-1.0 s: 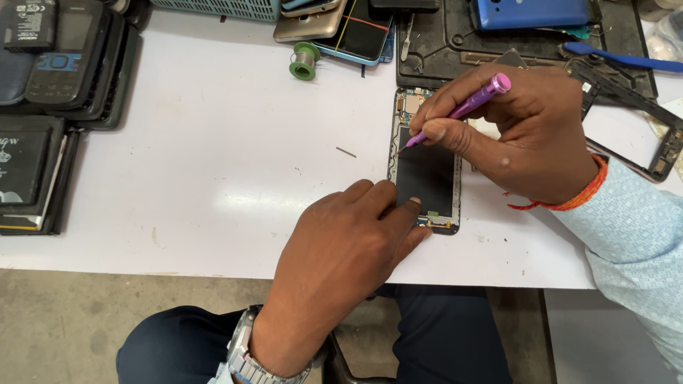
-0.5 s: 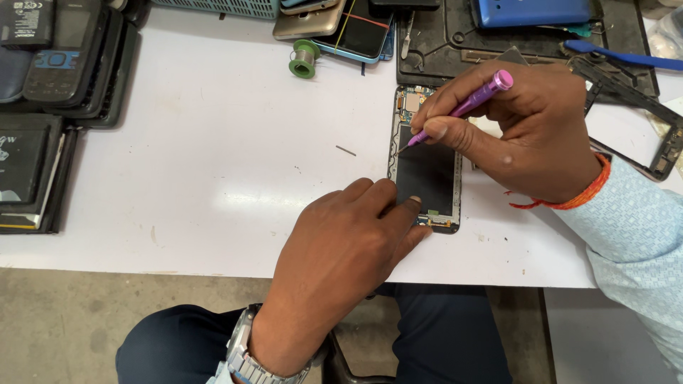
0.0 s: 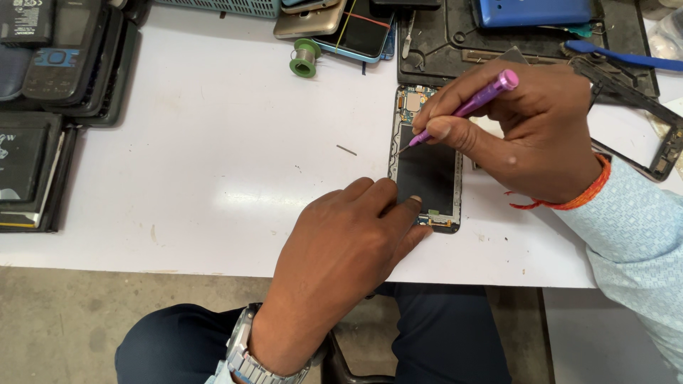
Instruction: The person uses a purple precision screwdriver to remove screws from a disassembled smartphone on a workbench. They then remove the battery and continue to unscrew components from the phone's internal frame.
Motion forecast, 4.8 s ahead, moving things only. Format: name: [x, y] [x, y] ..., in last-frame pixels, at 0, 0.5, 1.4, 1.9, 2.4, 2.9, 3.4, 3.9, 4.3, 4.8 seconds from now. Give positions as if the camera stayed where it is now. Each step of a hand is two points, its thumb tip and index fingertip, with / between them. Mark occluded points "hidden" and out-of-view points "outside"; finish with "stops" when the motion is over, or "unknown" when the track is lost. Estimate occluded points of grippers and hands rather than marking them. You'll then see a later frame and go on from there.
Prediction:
purple precision screwdriver: [466, 107] [448, 153] [427, 187] [437, 162] [435, 163] [434, 161] [434, 162] [434, 163] [431, 164] [428, 165]
left hand: [424, 238]/[406, 215] [422, 238]/[407, 214] [417, 230]/[389, 218] [413, 227]/[379, 181] [413, 228]/[382, 173] [392, 202]/[375, 182] [380, 209]/[369, 203] [377, 189]/[370, 186] [381, 188]/[371, 194] [374, 173]/[366, 178]
right hand: [439, 124]/[442, 111] [427, 155]/[404, 144] [431, 178]/[393, 153] [440, 165]/[397, 124] [437, 163]/[396, 130] [434, 163]/[395, 133] stops

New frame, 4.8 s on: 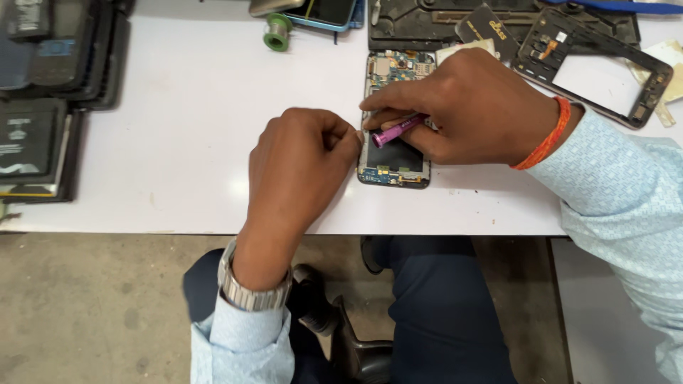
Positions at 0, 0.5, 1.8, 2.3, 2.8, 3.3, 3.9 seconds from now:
purple precision screwdriver: [403, 127] [390, 120] [384, 118] [427, 93] [405, 118] [407, 142] [405, 149]
left hand: [353, 138]/[348, 143] [343, 135]/[339, 141] [355, 129]/[342, 132] [368, 126]/[352, 130] [368, 128]/[356, 127] [359, 169]/[351, 151] [364, 175]/[355, 162]
right hand: [405, 127]/[372, 102] [389, 126]/[363, 105] [386, 123]/[353, 102] [413, 94]/[374, 39] [401, 121]/[366, 66] [415, 138]/[378, 103] [419, 142]/[379, 127]

